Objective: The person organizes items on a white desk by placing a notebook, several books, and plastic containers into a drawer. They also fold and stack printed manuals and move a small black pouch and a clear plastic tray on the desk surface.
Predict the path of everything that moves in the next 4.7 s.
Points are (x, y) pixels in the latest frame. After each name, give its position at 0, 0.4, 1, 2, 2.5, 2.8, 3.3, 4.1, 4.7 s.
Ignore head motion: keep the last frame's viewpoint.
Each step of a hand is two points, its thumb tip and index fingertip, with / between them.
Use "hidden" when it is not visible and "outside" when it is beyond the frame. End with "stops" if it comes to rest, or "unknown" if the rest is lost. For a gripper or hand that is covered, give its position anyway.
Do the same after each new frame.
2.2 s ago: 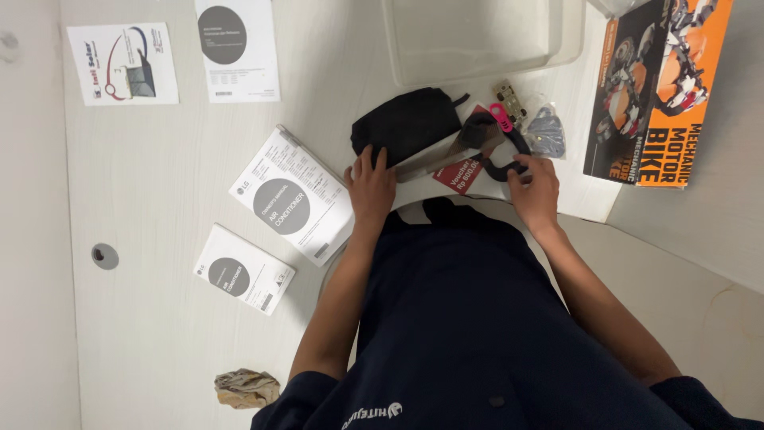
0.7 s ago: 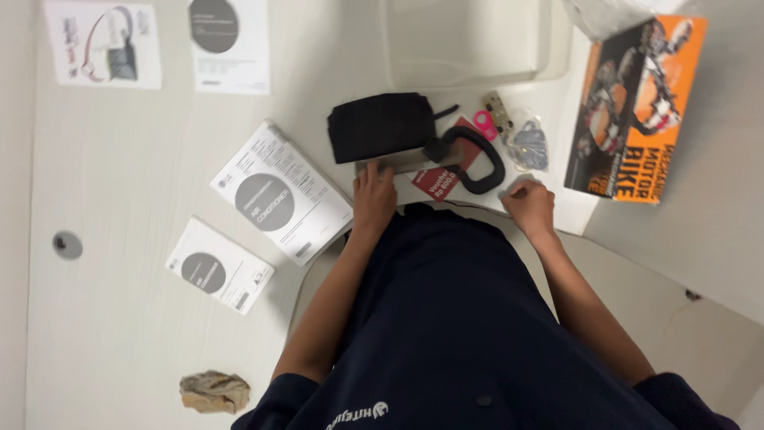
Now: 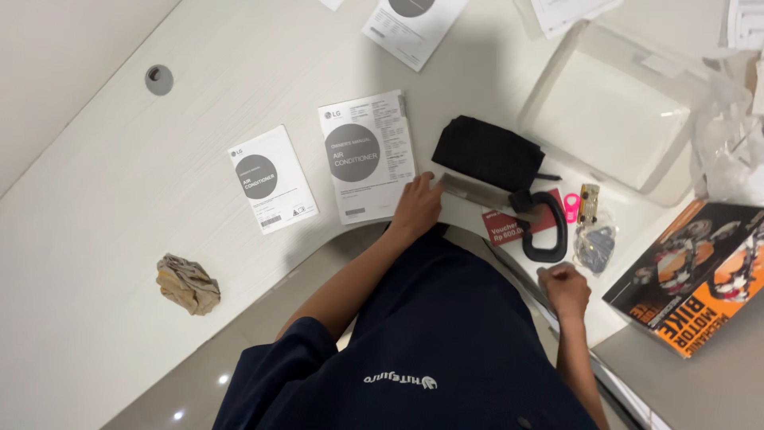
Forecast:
large LG air conditioner owner's manual: (368, 156) (302, 154) (302, 147) (337, 137) (312, 144) (314, 152) (358, 167) (461, 124) (461, 124)
metal tool with black loop handle: (518, 208) (518, 208) (518, 208) (518, 208) (518, 208) (518, 208) (518, 208) (553, 212) (640, 204)
left hand: (432, 202)/(439, 189) (309, 176)/(295, 161) (275, 161)/(245, 143) (257, 149)/(254, 141) (255, 175)/(250, 170) (269, 178)/(264, 181) (362, 195)/(355, 168) (551, 212)/(558, 190) (595, 137)/(582, 129)
right hand: (539, 273)/(550, 277) (455, 254)/(465, 257) (376, 204)/(389, 205) (352, 164)/(360, 150) (327, 158)/(330, 144) (344, 180)/(348, 168) (428, 238)/(434, 225) (648, 269)/(653, 258) (729, 225)/(737, 226)

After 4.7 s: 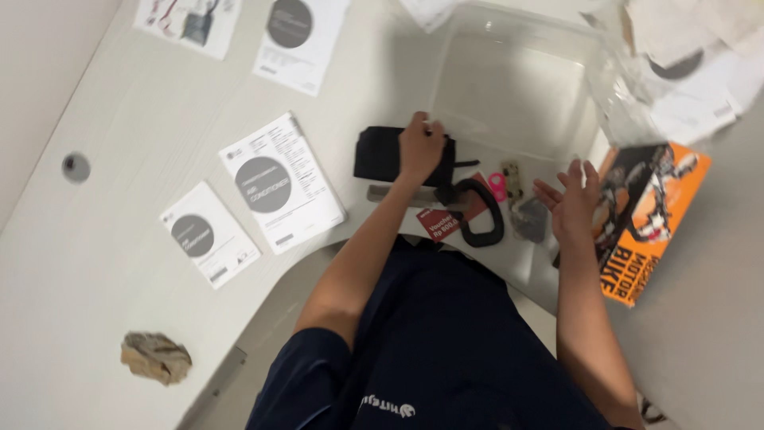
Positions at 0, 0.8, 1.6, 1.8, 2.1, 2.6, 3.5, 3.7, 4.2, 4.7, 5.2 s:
clear plastic container: (519, 90) (254, 144) (175, 249) (169, 253) (161, 270) (245, 281) stops
crumpled brown rag: (95, 398) (95, 398) (105, 364) (89, 369) (76, 386) outside stops
left hand: (437, 123)/(427, 117) (216, 341)/(210, 337) (129, 365)/(108, 371) (112, 368)/(86, 376) (104, 380)/(71, 391) (174, 320)/(170, 311) (338, 239)/(332, 228) (369, 221)/(366, 208) (493, 181)/(493, 172) (539, 154)/(534, 146) (527, 168)/(519, 164)
right hand: (573, 168)/(586, 164) (293, 200)/(280, 173) (195, 285)/(192, 252) (195, 278)/(191, 247) (198, 286)/(205, 257) (268, 266)/(266, 245) (414, 214)/(418, 204) (475, 211)/(477, 196) (707, 164)/(718, 153) outside outside

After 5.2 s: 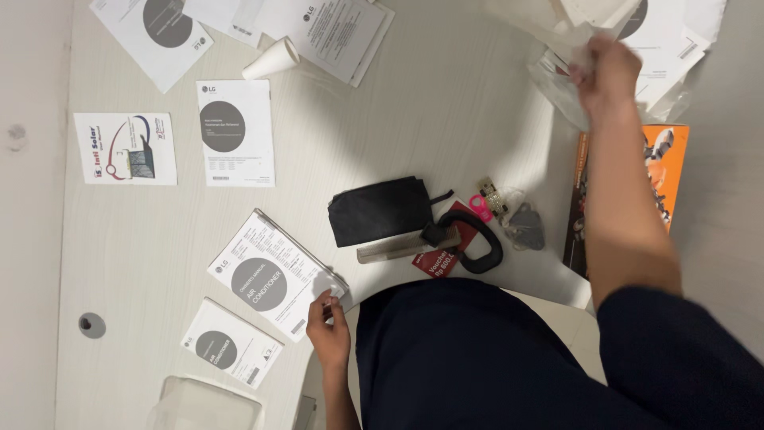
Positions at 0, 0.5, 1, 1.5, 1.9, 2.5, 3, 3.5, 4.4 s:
clear plastic container: (205, 408) (205, 408) (205, 408) (205, 408) (205, 408) (205, 408) (205, 408) (205, 408) (206, 376)
clear plastic lid with small label: (555, 26) (353, 247) (217, 429) outside outside outside outside outside outside
left hand: (334, 299)/(331, 292) (338, 340)/(305, 302) outside outside outside outside outside outside outside
right hand: (593, 41)/(593, 39) (403, 267)/(412, 252) (289, 382)/(288, 366) outside outside outside outside outside outside

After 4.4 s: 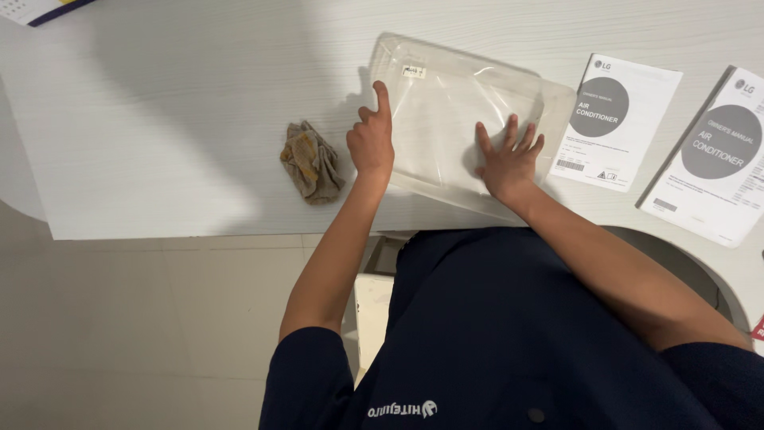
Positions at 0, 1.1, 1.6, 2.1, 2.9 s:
left hand: (369, 129)/(374, 83) (369, 158)/(364, 124) (414, 143)/(408, 115) (468, 181)/(472, 119) (510, 168)/(502, 145)
right hand: (475, 170)/(478, 124) (407, 168)/(381, 160) (482, 134)/(483, 101) (513, 151)/(515, 107) (546, 129)/(541, 101)

